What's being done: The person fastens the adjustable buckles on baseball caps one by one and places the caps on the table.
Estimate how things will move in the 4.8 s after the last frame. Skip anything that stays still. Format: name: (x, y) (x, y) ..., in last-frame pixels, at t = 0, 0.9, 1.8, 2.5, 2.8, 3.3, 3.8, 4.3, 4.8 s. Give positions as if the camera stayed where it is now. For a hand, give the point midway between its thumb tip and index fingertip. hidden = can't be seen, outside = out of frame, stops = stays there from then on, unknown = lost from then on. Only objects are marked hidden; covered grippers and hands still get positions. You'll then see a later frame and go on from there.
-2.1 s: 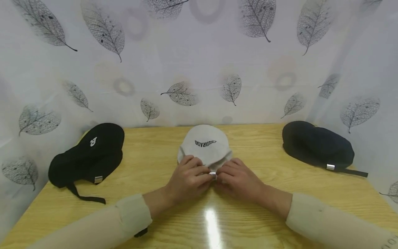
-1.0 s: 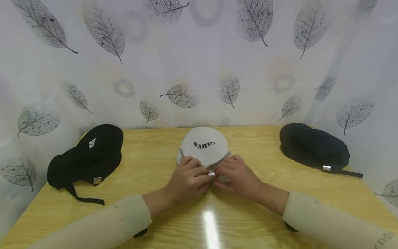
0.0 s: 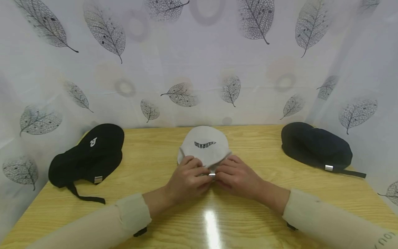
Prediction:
right hand: (216, 182) (217, 181) (217, 181) (219, 179) (221, 179) (222, 180) (222, 179) (223, 177) (215, 177)

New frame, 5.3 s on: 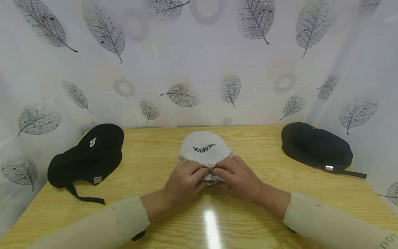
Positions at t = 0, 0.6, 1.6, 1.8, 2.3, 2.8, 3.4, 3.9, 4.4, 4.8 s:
white baseball cap with COLORADO lettering: (206, 156) (205, 155) (205, 154) (206, 153) (206, 153) (211, 154) (219, 152) (227, 148) (236, 146) (245, 146)
left hand: (206, 175) (206, 175) (205, 178) (206, 179) (204, 183) (194, 181) (176, 177) (159, 171) (142, 169) (127, 166)
right hand: (213, 179) (212, 178) (213, 177) (210, 173) (213, 172) (219, 171) (229, 167) (240, 164) (250, 162) (261, 161)

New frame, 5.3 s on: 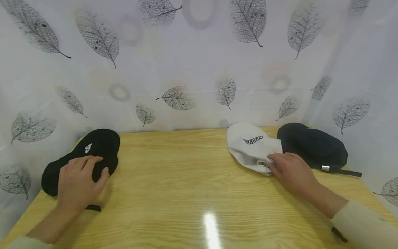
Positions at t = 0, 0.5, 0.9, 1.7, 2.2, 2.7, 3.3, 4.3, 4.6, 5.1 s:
black baseball cap with white R logo: (84, 161) (85, 161) (86, 161) (98, 160) (113, 160) (132, 158) (148, 158) (174, 157) (183, 157) (187, 156)
left hand: (101, 164) (83, 163) (86, 165) (101, 168) (119, 168) (142, 168) (158, 169) (183, 170) (193, 172) (198, 173)
right hand: (269, 163) (272, 164) (269, 164) (265, 162) (262, 163) (262, 164) (258, 164) (232, 172) (220, 175) (206, 183)

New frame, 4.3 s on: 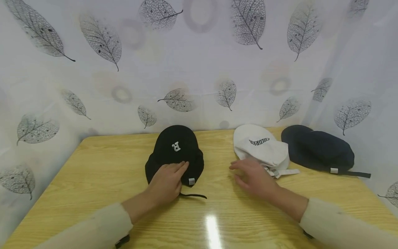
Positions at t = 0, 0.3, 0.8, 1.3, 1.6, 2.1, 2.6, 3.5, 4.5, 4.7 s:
black baseball cap with white R logo: (175, 158) (184, 157) (188, 157) (188, 158) (188, 157) (188, 158) (188, 157) (189, 157) (189, 160) (189, 160)
left hand: (184, 171) (194, 173) (199, 174) (199, 173) (199, 174) (199, 174) (196, 170) (198, 199) (196, 190) (197, 190)
right hand: (233, 173) (220, 176) (206, 183) (204, 183) (205, 184) (202, 185) (203, 185) (206, 183) (206, 191) (208, 192)

